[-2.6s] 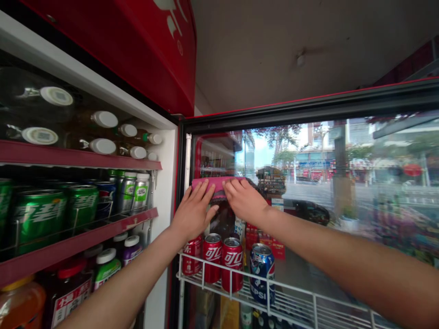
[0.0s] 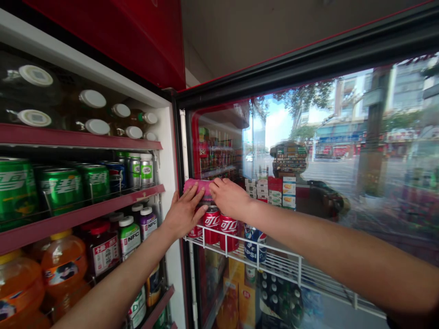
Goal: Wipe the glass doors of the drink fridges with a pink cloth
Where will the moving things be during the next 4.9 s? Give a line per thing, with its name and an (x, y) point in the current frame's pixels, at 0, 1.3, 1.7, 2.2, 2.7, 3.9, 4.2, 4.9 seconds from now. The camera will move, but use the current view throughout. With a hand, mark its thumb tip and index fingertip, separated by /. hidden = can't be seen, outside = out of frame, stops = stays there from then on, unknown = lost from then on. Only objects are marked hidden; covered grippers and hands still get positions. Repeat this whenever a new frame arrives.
pink cloth: (204, 188) (255, 198) (272, 199) (320, 205) (387, 214) outside outside outside
left hand: (206, 206)/(204, 190) (259, 220)/(249, 199) (280, 224)/(267, 201) (344, 237)/(315, 206) outside/(386, 216) outside outside outside
right hand: (214, 201)/(214, 195) (272, 211)/(264, 205) (293, 215)/(284, 208) (351, 226)/(335, 216) (438, 241)/(415, 232) outside outside outside

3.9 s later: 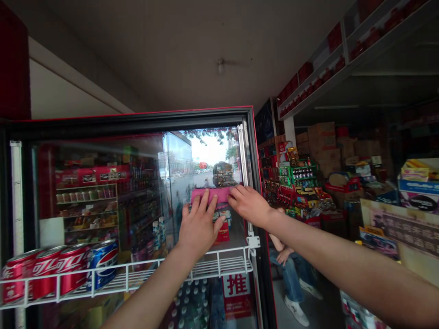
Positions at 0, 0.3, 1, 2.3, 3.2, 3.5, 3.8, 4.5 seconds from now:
pink cloth: (217, 195) (215, 162) (213, 132) (221, 209) (195, 132) (194, 144) (193, 160) (191, 213)
left hand: (221, 215)/(215, 196) (220, 179)/(212, 163) (219, 148)/(211, 133) (219, 227)/(221, 212) (195, 150)/(193, 133) (195, 160)/(192, 145) (192, 177)/(190, 162) (179, 233)/(188, 216)
right hand: (232, 203)/(229, 200) (229, 170)/(227, 169) (226, 138)/(224, 133) (237, 223)/(231, 212) (206, 144)/(202, 131) (207, 160)/(201, 145) (206, 174)/(198, 162) (207, 228)/(196, 216)

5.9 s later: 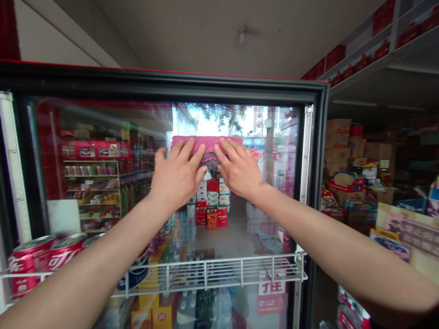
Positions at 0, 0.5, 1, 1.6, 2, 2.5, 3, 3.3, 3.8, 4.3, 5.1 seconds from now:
pink cloth: (208, 144) (204, 180) (200, 212) (196, 191) (180, 107) (175, 139) (173, 179) (173, 192) (170, 183) (146, 105) (129, 169)
left hand: (206, 167)/(204, 146) (200, 203)/(200, 183) (194, 237)/(195, 216) (178, 209)/(193, 194) (164, 117)/(173, 112) (159, 157)/(170, 141) (157, 201)/(168, 182) (158, 214)/(167, 196) (159, 209)/(164, 186) (141, 127)/(144, 106) (114, 189)/(128, 169)
right hand: (219, 164)/(214, 147) (217, 200)/(210, 183) (214, 229)/(207, 213) (211, 201)/(206, 193) (193, 119)/(193, 119) (189, 155)/(182, 142) (186, 197)/(179, 184) (187, 209)/(179, 198) (184, 198)/(177, 186) (162, 115)/(163, 114) (142, 182)/(143, 170)

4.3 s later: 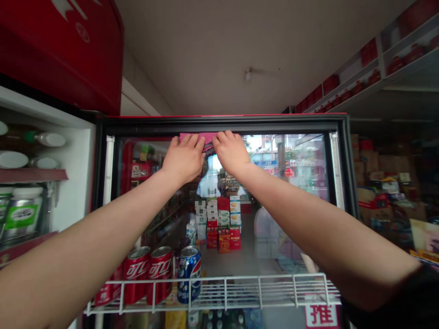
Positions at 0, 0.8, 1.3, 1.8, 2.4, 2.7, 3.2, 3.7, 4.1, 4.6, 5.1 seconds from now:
pink cloth: (207, 139) (191, 188) (187, 212) (189, 218) (175, 144) (169, 151) (162, 173) (155, 206) (153, 222) (142, 144) (134, 150)
left hand: (205, 155)/(204, 139) (182, 204)/(188, 187) (176, 232)/(182, 214) (186, 245)/(184, 220) (177, 163)/(172, 143) (167, 167)/(166, 150) (159, 190)/(158, 174) (146, 225)/(149, 211) (132, 235)/(147, 225) (128, 150)/(136, 149) (126, 162)/(133, 151)
right hand: (218, 145)/(215, 144) (201, 198)/(198, 188) (197, 223)/(194, 213) (200, 233)/(192, 222) (185, 152)/(183, 146) (179, 160)/(176, 150) (172, 184)/(168, 173) (164, 217)/(162, 213) (163, 232)/(164, 227) (153, 151)/(154, 149) (136, 159)/(142, 159)

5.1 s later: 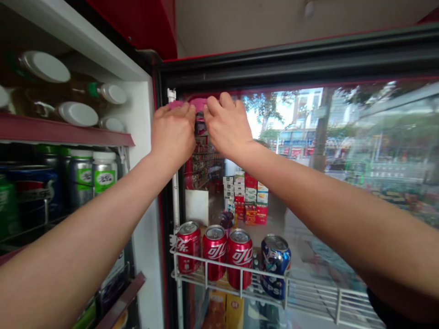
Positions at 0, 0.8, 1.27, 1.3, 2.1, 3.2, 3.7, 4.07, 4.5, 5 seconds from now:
pink cloth: (199, 106) (194, 153) (197, 188) (197, 189) (210, 203) (253, 207) (277, 210) (300, 213) (339, 218) (383, 227)
left hand: (191, 123)/(194, 109) (191, 168)/(195, 160) (192, 204)/(194, 193) (193, 206)/(195, 195) (214, 228)/(205, 209) (262, 238)/(247, 214) (291, 245)/(271, 217) (318, 248)/(291, 219) (367, 257)/(331, 223) (423, 278)/(376, 232)
right hand: (204, 118)/(205, 120) (207, 166)/(203, 166) (210, 200)/(208, 199) (210, 202)/(208, 201) (220, 214)/(223, 213) (267, 222)/(265, 219) (294, 227)/(287, 221) (319, 230)/(309, 223) (362, 235)/(349, 229) (414, 244)/(391, 233)

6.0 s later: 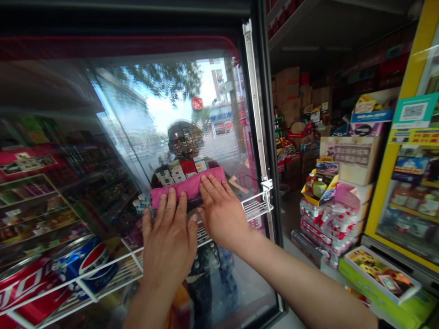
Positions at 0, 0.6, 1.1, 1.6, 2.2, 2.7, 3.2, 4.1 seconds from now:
pink cloth: (190, 188) (234, 173) (206, 196) (163, 219) (216, 203) (223, 201) (178, 214) (137, 170)
left hand: (193, 217)/(185, 194) (238, 203)/(234, 182) (209, 223)/(203, 204) (162, 243)/(159, 226) (223, 224)/(217, 208) (236, 220)/(225, 210) (181, 236)/(174, 217) (118, 181)/(126, 181)
right hand: (198, 208)/(197, 185) (242, 183)/(240, 168) (215, 202)/(217, 205) (168, 234)/(175, 235) (222, 199)/(226, 206) unknown

